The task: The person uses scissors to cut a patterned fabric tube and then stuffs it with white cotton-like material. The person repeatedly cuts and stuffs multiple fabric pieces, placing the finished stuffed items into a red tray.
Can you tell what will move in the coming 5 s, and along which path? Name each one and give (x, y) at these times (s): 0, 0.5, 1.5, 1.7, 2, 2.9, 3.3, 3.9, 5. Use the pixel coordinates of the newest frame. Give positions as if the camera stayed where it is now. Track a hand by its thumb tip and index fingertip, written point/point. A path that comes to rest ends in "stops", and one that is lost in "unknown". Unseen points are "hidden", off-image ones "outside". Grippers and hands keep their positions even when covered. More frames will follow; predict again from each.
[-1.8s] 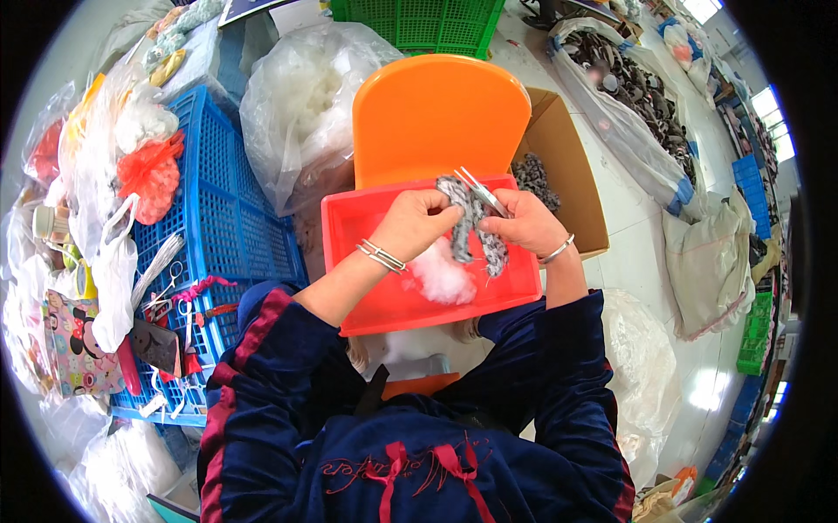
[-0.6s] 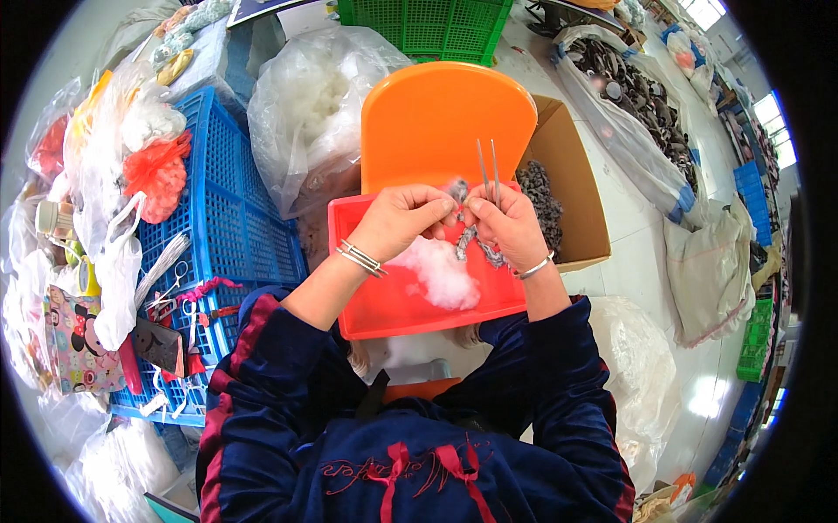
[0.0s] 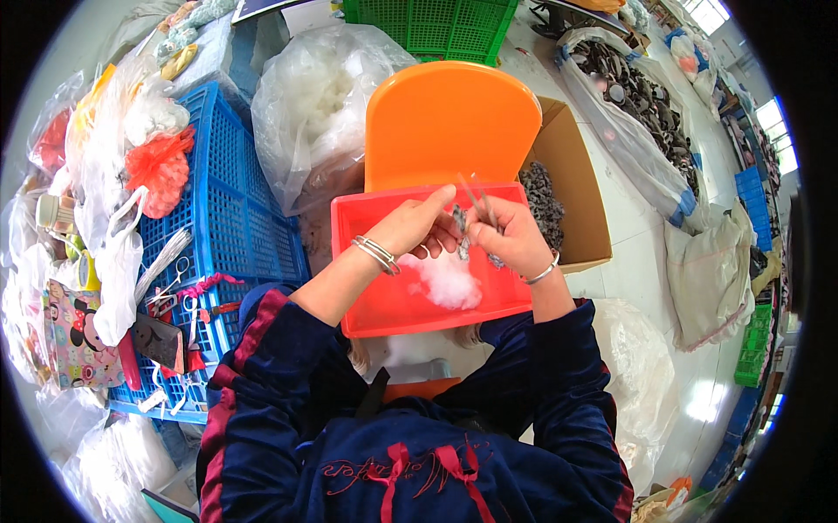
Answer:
metal tweezers: (481, 201) (480, 228) (487, 199) (474, 200) (473, 211) (478, 215) (478, 217) (503, 197) (490, 187)
gray patterned fabric tube: (461, 218) (462, 216) (443, 190) (428, 173) (419, 169) (420, 165) (427, 178) (489, 204) (454, 172)
left hand: (449, 193)/(454, 237) (458, 223)/(456, 234) (459, 214)/(462, 221) (447, 198)/(451, 203) (438, 193)/(441, 193) (438, 205)/(442, 206) (445, 202)/(436, 219) (433, 191)/(452, 203) (461, 198)/(464, 210)
right hand: (473, 228)/(474, 230) (472, 240)/(471, 239) (478, 224)/(476, 226) (489, 219)/(488, 222) (492, 229)/(491, 228) (498, 231)/(504, 233) (498, 234)/(504, 236) (518, 217)/(520, 219) (468, 215)/(459, 206)

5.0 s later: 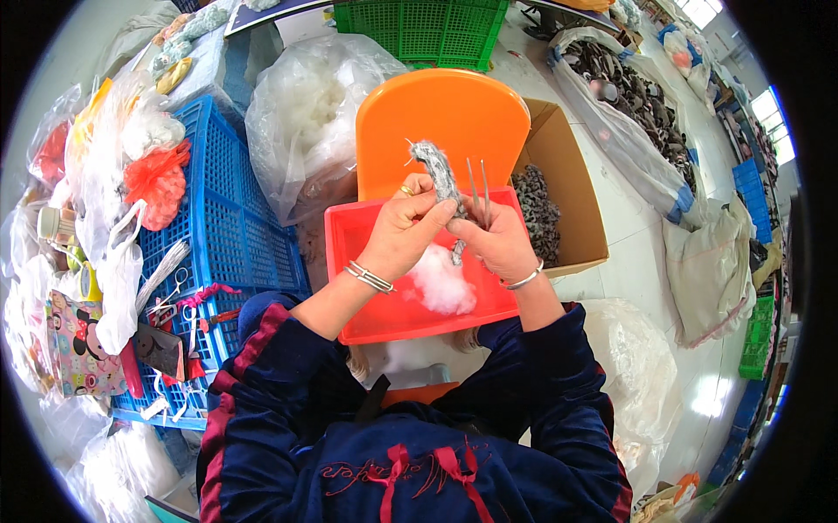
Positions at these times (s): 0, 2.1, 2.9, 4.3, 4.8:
metal tweezers: (479, 192) (467, 220) (468, 228) (463, 231) (455, 221)
gray patterned fabric tube: (443, 179) (405, 179) (413, 188) (415, 195) (407, 183)
left hand: (450, 205)/(454, 217) (430, 204)/(434, 209) (436, 214)/(425, 229) (440, 220)/(438, 232) (429, 198)/(440, 210)
right hand: (458, 221)/(449, 212) (485, 235)/(490, 233) (488, 241)/(494, 240) (478, 244)/(483, 245) (467, 237)/(470, 236)

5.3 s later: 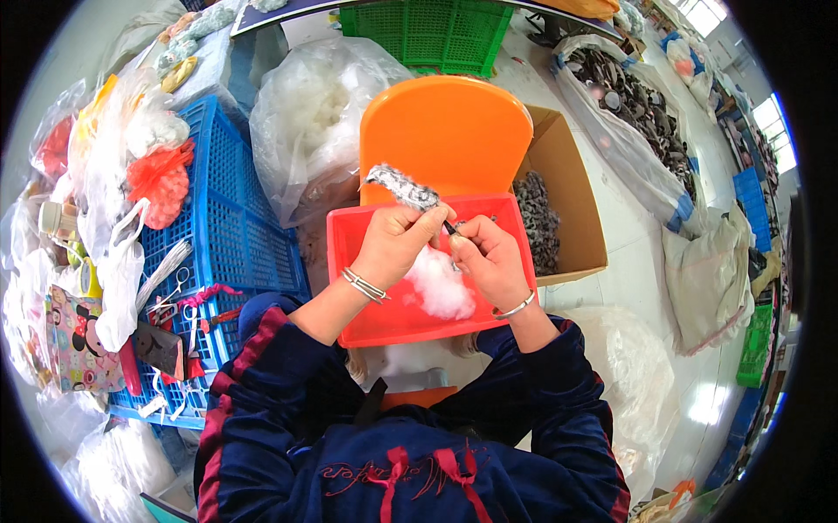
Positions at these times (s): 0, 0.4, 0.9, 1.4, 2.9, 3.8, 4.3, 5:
metal tweezers: (449, 228) (446, 221) (443, 220) (444, 212) (459, 227) (467, 209) (456, 223) (460, 227)
gray patterned fabric tube: (406, 191) (397, 174) (401, 173) (358, 148) (392, 168) (384, 166) (391, 169) (402, 181)
white cotton stuffing clump: (439, 284) (439, 284) (439, 284) (439, 284) (442, 256) (451, 235) (447, 247) (450, 254)
left hand: (438, 210)/(445, 222) (420, 193)/(420, 212) (431, 201)/(434, 209) (385, 156)/(384, 174) (412, 191)/(420, 191) (405, 189)/(416, 187) (416, 193)/(417, 203) (428, 202)/(434, 208)
right hand: (454, 243)/(456, 242) (453, 238)/(456, 235) (449, 234)/(449, 233) (431, 236)/(456, 235) (453, 250)/(453, 239) (483, 227)/(489, 227) (469, 236)/(476, 236) (459, 236)/(460, 238)

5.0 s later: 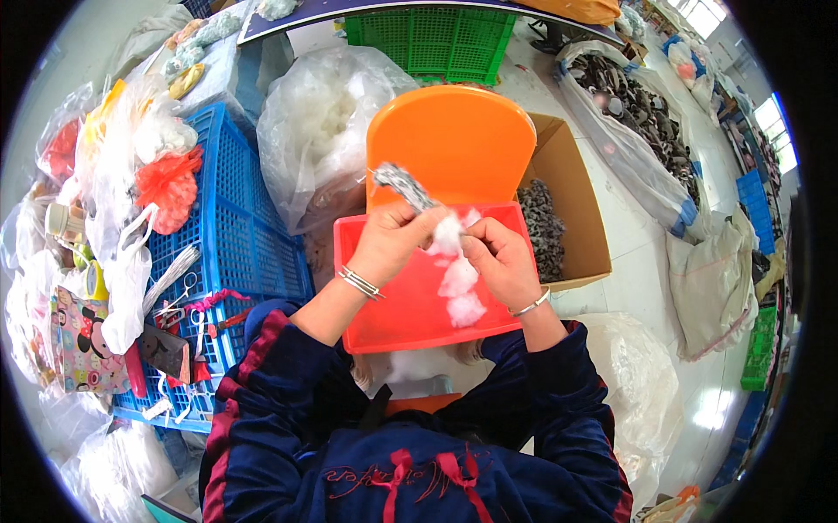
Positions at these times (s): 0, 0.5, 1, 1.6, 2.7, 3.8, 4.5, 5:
metal tweezers: (466, 235) (460, 234) (460, 230) (468, 236) (468, 234) (555, 180) (587, 186) (517, 199)
gray patterned fabric tube: (409, 190) (399, 180) (400, 178) (412, 193) (434, 214) (488, 226) (517, 224) hidden
white cotton stuffing clump: (456, 261) (455, 259) (454, 258) (459, 266) (403, 305) stops
left hand: (435, 211)/(440, 216) (419, 205)/(429, 209) (415, 200)/(430, 206) (438, 218)/(446, 225) (442, 222)/(445, 227) (460, 256)/(450, 277) (457, 263)/(453, 282) (422, 202)/(429, 216)
right hand: (465, 243)/(466, 246) (470, 243)/(475, 244) (471, 243)/(477, 242) (467, 243)/(473, 242) (463, 243)/(468, 248) (521, 199)/(518, 208) (558, 193)/(553, 198) (515, 217)/(515, 218)

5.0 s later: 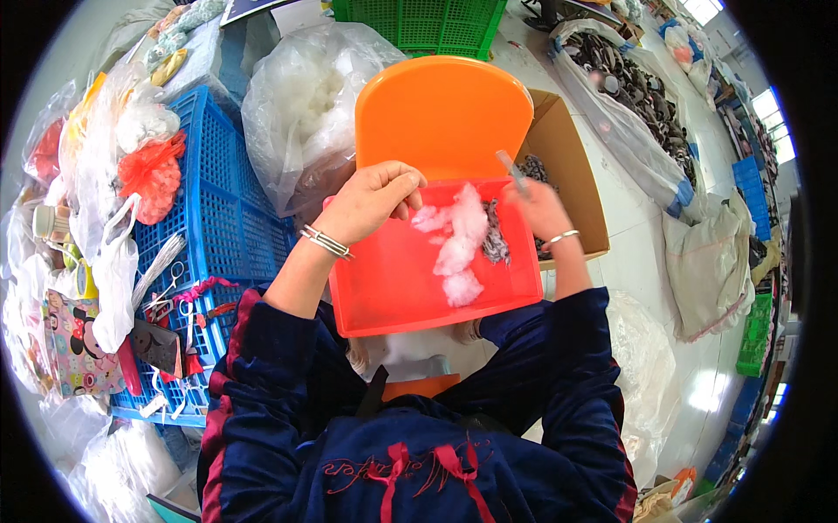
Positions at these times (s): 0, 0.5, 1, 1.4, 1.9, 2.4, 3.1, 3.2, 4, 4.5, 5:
metal tweezers: (513, 174) (475, 186) (452, 230) (474, 218) (516, 187) (457, 201) (457, 204) (458, 203) (461, 209) (456, 204) (447, 199)
gray patterned fabric tube: hidden (465, 243) (453, 234) (455, 236) (471, 230) (407, 149) (409, 147) (409, 147) (417, 170) (419, 160) (423, 138)
left hand: (414, 177)/(423, 191) (411, 183)/(415, 193) (413, 188)/(417, 195) (434, 212)/(436, 213) (442, 256)/(435, 261) (421, 185)/(423, 189) (420, 186)/(424, 191) (420, 188)/(425, 191) (429, 192)/(426, 205) (439, 190)/(445, 190) (428, 166)/(442, 175)
right hand: (511, 193)/(512, 194) (472, 204)/(478, 202) (462, 240)/(470, 231) (472, 251)/(477, 246) (497, 208)/(494, 208) (480, 219)/(479, 215) (482, 219)/(483, 217) (483, 218)/(484, 217) (484, 221)/(488, 219) (465, 219)/(468, 219) (458, 217)/(458, 219)

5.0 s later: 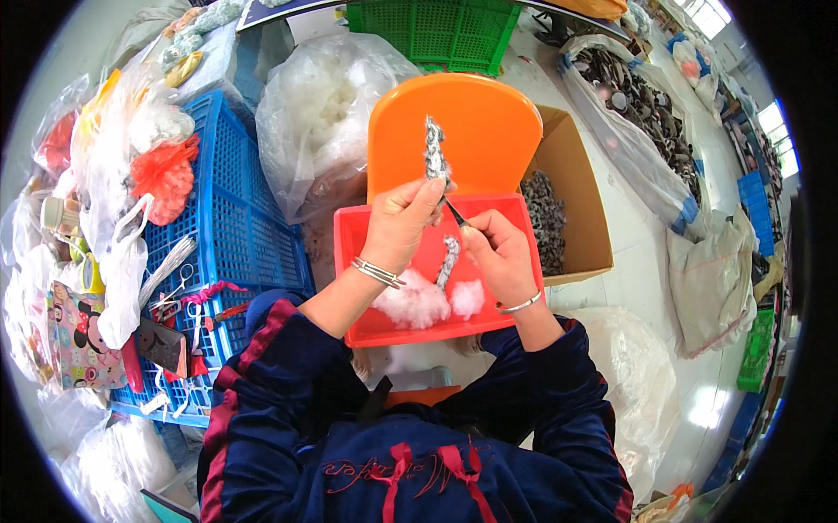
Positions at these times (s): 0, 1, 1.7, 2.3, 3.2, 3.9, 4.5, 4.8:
metal tweezers: (456, 214) (470, 223) (490, 228) (501, 209) (477, 211) (476, 230) (470, 216) (477, 217)
gray patterned fabric tube: (435, 156) (380, 141) (448, 202) (420, 175) (398, 158) (412, 170) (414, 167) (401, 164)
white cotton stuffing clump: (412, 301) (412, 301) (442, 260) (446, 229) (434, 229) (441, 237) (439, 240) (437, 233)
left hand: (439, 182)/(451, 191) (408, 159)/(411, 171) (455, 241)/(456, 247) (437, 203)/(440, 216) (415, 182)/(423, 196) (445, 203)/(450, 214) (440, 198)/(442, 210) (433, 192)/(438, 201)
right hand: (466, 233)/(466, 235) (483, 246)/(487, 240) (487, 256)/(486, 257) (484, 232)/(478, 224) (494, 228)/(500, 226) (477, 237)/(479, 239) (495, 232)/(502, 225) (493, 232)/(498, 226)

